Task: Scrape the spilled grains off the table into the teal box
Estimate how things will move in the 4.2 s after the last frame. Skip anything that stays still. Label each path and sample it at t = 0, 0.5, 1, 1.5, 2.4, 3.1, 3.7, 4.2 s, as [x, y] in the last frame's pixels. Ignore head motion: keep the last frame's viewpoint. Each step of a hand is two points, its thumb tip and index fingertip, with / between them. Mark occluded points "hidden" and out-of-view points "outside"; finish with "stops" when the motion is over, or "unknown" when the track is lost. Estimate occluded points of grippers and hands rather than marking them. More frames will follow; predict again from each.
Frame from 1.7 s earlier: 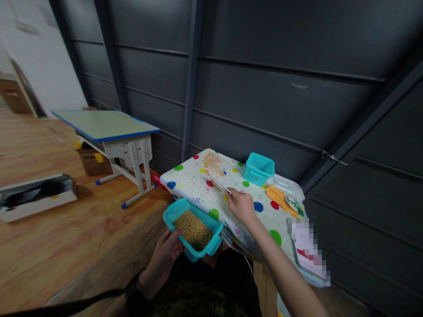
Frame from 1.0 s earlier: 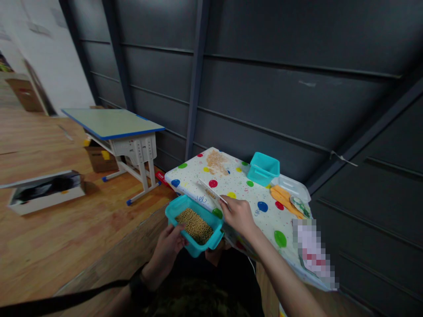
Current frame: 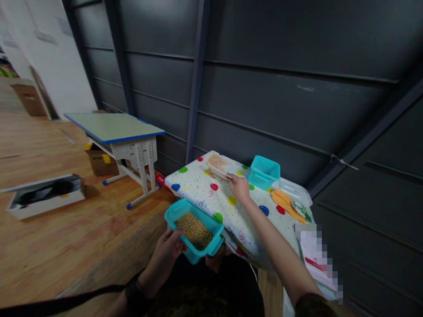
white slotted plastic scraper: [219, 173] [213, 173] [211, 181] [221, 192] [206, 208] [210, 208] [223, 182] [223, 186]
right hand: [228, 179]/[225, 176] [222, 176]/[219, 174] [222, 184]/[217, 181] [231, 201]/[228, 199] [216, 217]/[212, 217] [220, 216]/[215, 219] [234, 189]/[232, 189] [232, 191]/[229, 191]

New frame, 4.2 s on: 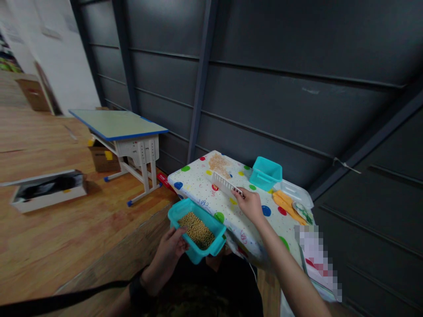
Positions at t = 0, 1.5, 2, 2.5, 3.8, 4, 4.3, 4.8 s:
white slotted plastic scraper: [225, 186] [222, 200] [219, 206] [224, 191] [229, 173] [229, 173] [224, 174] [222, 175]
right hand: [234, 191]/[231, 191] [231, 203]/[231, 212] [226, 208]/[226, 220] [236, 196]/[235, 202] [237, 177]/[235, 176] [237, 177]/[235, 175] [232, 178]/[229, 176] [230, 180]/[226, 178]

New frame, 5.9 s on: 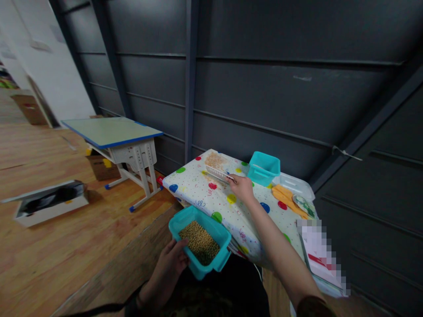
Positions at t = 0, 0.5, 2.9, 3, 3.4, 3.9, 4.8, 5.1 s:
white slotted plastic scraper: [219, 175] [225, 184] [223, 192] [223, 192] [222, 191] [223, 195] stops
right hand: [228, 179]/[225, 177] [238, 190]/[234, 188] [235, 196]/[230, 196] [235, 196]/[230, 195] [234, 195]/[230, 196] [234, 196]/[232, 200] [233, 199]/[231, 202] [233, 200]/[231, 204]

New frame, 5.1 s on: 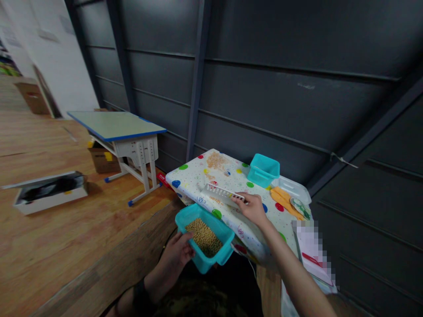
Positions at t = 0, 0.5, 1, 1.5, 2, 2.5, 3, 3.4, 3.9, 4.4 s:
white slotted plastic scraper: [223, 195] [217, 200] [225, 188] [215, 173] [213, 172] [210, 177] [211, 178] [213, 181] [213, 182] [214, 186]
right hand: [234, 197]/[231, 201] [228, 205]/[226, 213] [233, 191]/[232, 198] [223, 177]/[220, 177] [220, 176]/[219, 178] [218, 180]/[215, 181] [221, 181]/[218, 183] [221, 182]/[219, 185] [220, 183]/[220, 187] [223, 188]/[226, 196]

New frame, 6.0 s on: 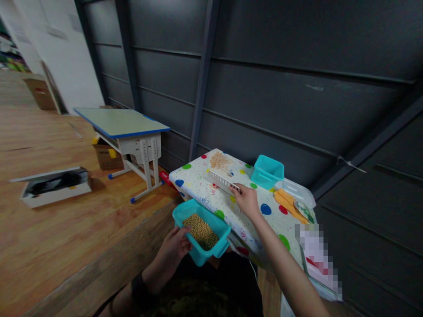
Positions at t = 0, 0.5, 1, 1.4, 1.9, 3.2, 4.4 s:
white slotted plastic scraper: [223, 183] [220, 185] [220, 186] [220, 186] [219, 188] [217, 192] [224, 190]
right hand: [231, 187]/[228, 187] [229, 185]/[230, 192] [228, 186]/[232, 194] [228, 186]/[232, 195] [227, 187]/[233, 196] [225, 192]/[230, 201] [232, 186]/[237, 193]

